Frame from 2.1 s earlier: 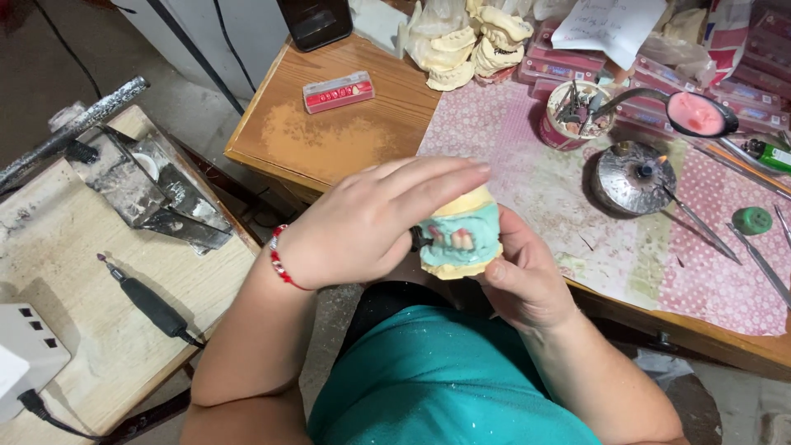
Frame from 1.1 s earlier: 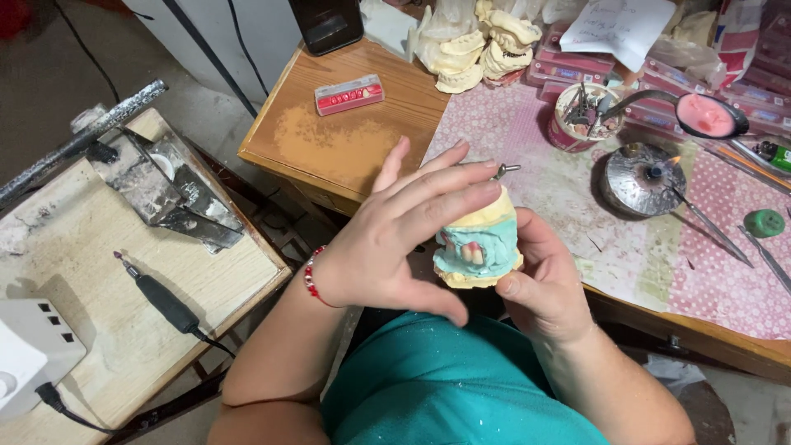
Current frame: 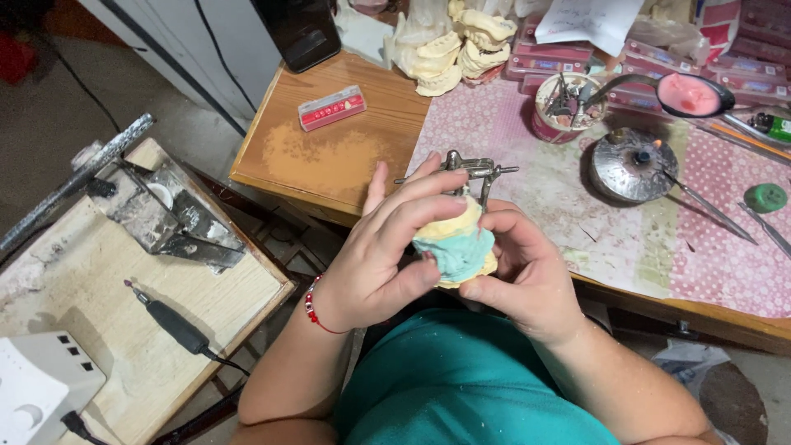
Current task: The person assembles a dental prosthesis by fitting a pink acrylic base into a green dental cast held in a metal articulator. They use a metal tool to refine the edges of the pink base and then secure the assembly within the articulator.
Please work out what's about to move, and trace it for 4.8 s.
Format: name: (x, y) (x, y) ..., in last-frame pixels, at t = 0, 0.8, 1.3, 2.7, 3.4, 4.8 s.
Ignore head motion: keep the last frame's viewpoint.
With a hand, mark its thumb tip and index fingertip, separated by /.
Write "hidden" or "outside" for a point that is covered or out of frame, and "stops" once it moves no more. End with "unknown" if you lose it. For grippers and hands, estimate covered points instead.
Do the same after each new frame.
green dental cast in metal articulator: (456, 237) (459, 242) (447, 239) (532, 275) (513, 274) (501, 294)
thin metal carving tool: hidden hidden hidden outside outside (634, 313)
left hand: (437, 266)/(463, 213) (471, 296)/(442, 199) (448, 300)/(434, 187) (513, 272)/(537, 234) (489, 270)/(518, 229) (471, 282)/(496, 246)
right hand: (466, 291)/(479, 229) (453, 303)/(483, 235) (493, 297)/(521, 242) outside outside (583, 316)/(616, 311)

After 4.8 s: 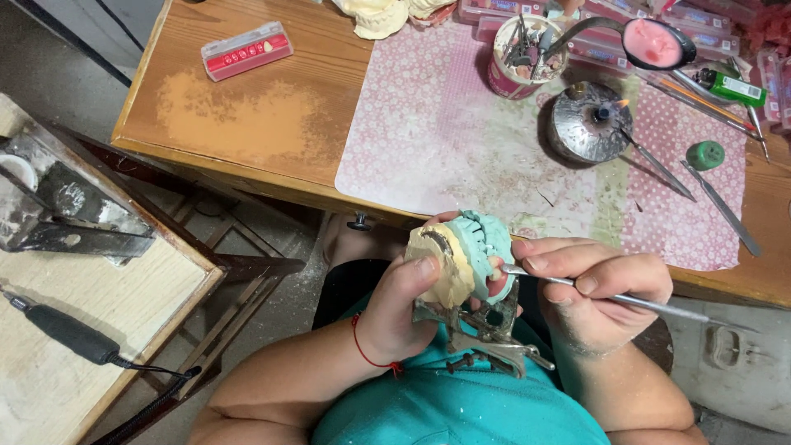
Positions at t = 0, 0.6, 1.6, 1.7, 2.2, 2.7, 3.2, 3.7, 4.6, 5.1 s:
green dental cast in metal articulator: (467, 274) (471, 273) (470, 268) (474, 269) (473, 267) (484, 259) (515, 214) (521, 209) (481, 209) (466, 212)
thin metal carving tool: (624, 298) (620, 305) outside outside outside (744, 172) (734, 166) stops
translucent plastic bottle with nozzle: outside outside outside outside outside outside outside (648, 238) (648, 252) hidden
left hand: (436, 264)/(458, 220) (439, 266)/(456, 220) (440, 266)/(461, 217) (444, 266)/(470, 220) (444, 264)/(470, 216) (450, 250)/(502, 229) (499, 228)/(507, 161) (521, 259)/(499, 144) (472, 245)/(468, 145) (416, 225)/(456, 148)
right hand: (557, 296)/(590, 288) (551, 292)/(583, 287) (751, 112)/outside (767, 43)/outside outside (751, 180)/(772, 183) outside (636, 279)/(676, 223) (634, 291)/(672, 231) unknown

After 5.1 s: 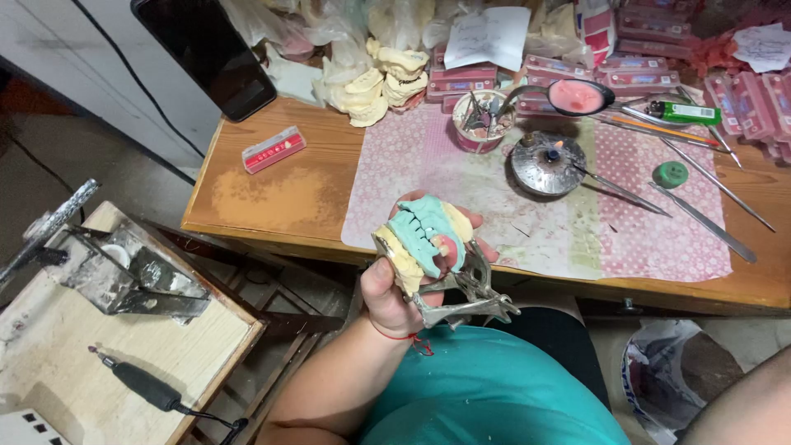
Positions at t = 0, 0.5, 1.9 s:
green dental cast in metal articulator: (430, 250) (188, 259) (260, 204)
left hand: (388, 263)/(419, 202) (187, 302)/(176, 255) (296, 235)/(277, 193)

